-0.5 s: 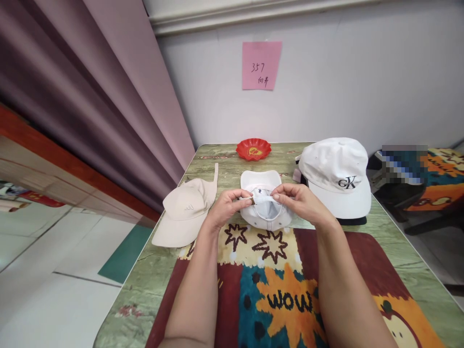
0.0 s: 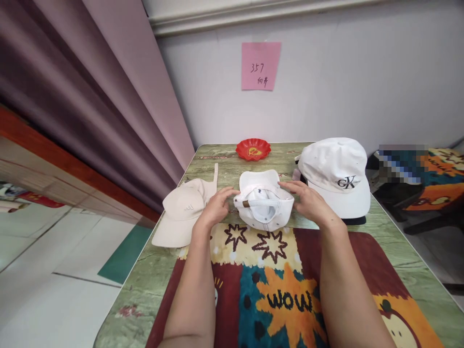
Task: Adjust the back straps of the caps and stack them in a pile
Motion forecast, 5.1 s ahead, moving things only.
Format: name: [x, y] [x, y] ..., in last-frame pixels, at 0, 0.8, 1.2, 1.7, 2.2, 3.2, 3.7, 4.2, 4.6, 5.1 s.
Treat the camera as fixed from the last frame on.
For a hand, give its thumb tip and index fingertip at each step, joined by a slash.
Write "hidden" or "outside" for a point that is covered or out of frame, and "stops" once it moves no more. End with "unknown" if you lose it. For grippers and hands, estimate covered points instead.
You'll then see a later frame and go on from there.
white cap with blue pony logo: [263, 200] [258, 204] [257, 207] [258, 208] [263, 219] [248, 185] [361, 141] [337, 166] [340, 163] [337, 162]
left hand: [230, 205]/[241, 195] [219, 177]/[225, 176] [223, 191]/[223, 172] [228, 190]/[232, 187] [230, 182]/[241, 182] [206, 172]/[214, 162] [231, 175]/[243, 177] [239, 180]/[246, 180] stops
right hand: [295, 200]/[279, 184] [289, 190]/[285, 165] [282, 192]/[278, 181] [287, 183]/[284, 189] [286, 178]/[282, 175] [279, 190]/[272, 168] [371, 171]/[386, 153] [352, 174]/[363, 175] [323, 183]/[355, 167] [327, 175]/[362, 165]

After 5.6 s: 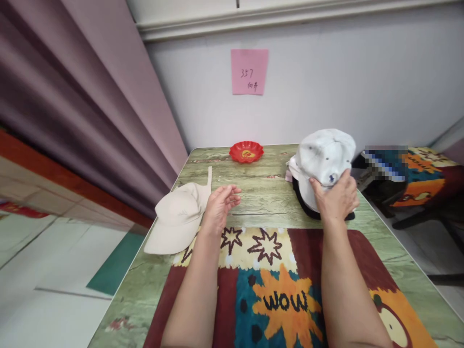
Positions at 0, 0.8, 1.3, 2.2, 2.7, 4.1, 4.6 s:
beige baseball cap: [177, 217] [187, 215] [238, 214] [248, 180] [251, 209] stops
left hand: [233, 186]/[235, 187] [185, 197]/[166, 203] [222, 198]/[218, 202] [223, 183]/[221, 185] [240, 195]/[236, 201] [248, 200]/[250, 194] [248, 197]/[251, 193]
right hand: [313, 178]/[349, 169] [313, 173]/[315, 166] [264, 196]/[271, 210] [273, 182]/[274, 183] [272, 203]/[268, 198] [262, 195]/[264, 199] [251, 198]/[259, 207]

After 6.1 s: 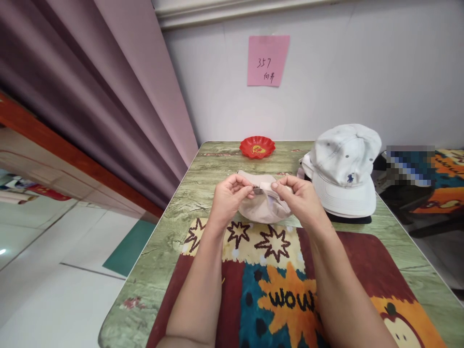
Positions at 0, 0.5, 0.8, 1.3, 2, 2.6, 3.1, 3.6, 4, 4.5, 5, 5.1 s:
left hand: [257, 187]/[250, 187] [264, 193]/[259, 198] [266, 195]/[261, 200] [266, 190]/[260, 192] [264, 187]/[259, 192] [269, 198]/[263, 193] [266, 190]/[257, 187] [263, 187]/[256, 189] [261, 184]/[257, 188] [261, 185]/[256, 189] [265, 188]/[261, 190] [266, 190]/[263, 191]
right hand: [272, 184]/[276, 193] [283, 176]/[284, 185] [274, 194]/[282, 198] [264, 191]/[268, 196] [276, 178]/[274, 188] [267, 187]/[272, 193] [270, 180]/[272, 186] [272, 180]/[274, 185] [264, 188]/[266, 195] [266, 190]/[268, 196] [266, 195]/[269, 202] [265, 195]/[270, 201]

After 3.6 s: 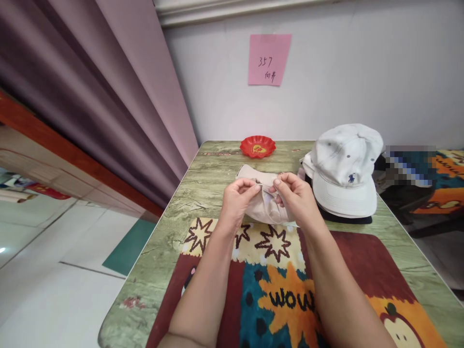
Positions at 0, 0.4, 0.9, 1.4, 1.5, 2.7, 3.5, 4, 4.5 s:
left hand: [264, 186]/[257, 189] [262, 184]/[258, 188] [262, 184]/[257, 189] [266, 188]/[262, 190] [267, 190]/[264, 191] [258, 187]/[254, 188] [262, 191]/[258, 192] [255, 184]/[253, 184] [262, 192]/[267, 190]
right hand: [273, 180]/[275, 184] [266, 188]/[267, 195] [267, 190]/[269, 196] [267, 194]/[270, 202] [266, 195]/[271, 201] [268, 194]/[270, 196] [267, 193]/[269, 198] [263, 194]/[265, 197] [264, 194]/[265, 199]

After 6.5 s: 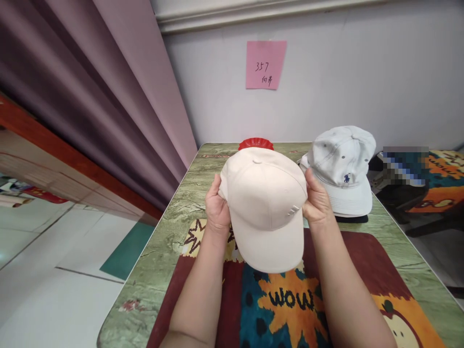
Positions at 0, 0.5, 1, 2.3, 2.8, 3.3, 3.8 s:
beige baseball cap: [265, 205] [280, 196] [277, 240] [344, 171] [345, 170] [343, 172] [343, 174]
left hand: [219, 170]/[239, 171] [230, 174]/[250, 171] [246, 204]/[264, 199] [261, 241]/[262, 241] [261, 242]/[263, 241] [261, 244]/[263, 243] [260, 247]/[263, 246]

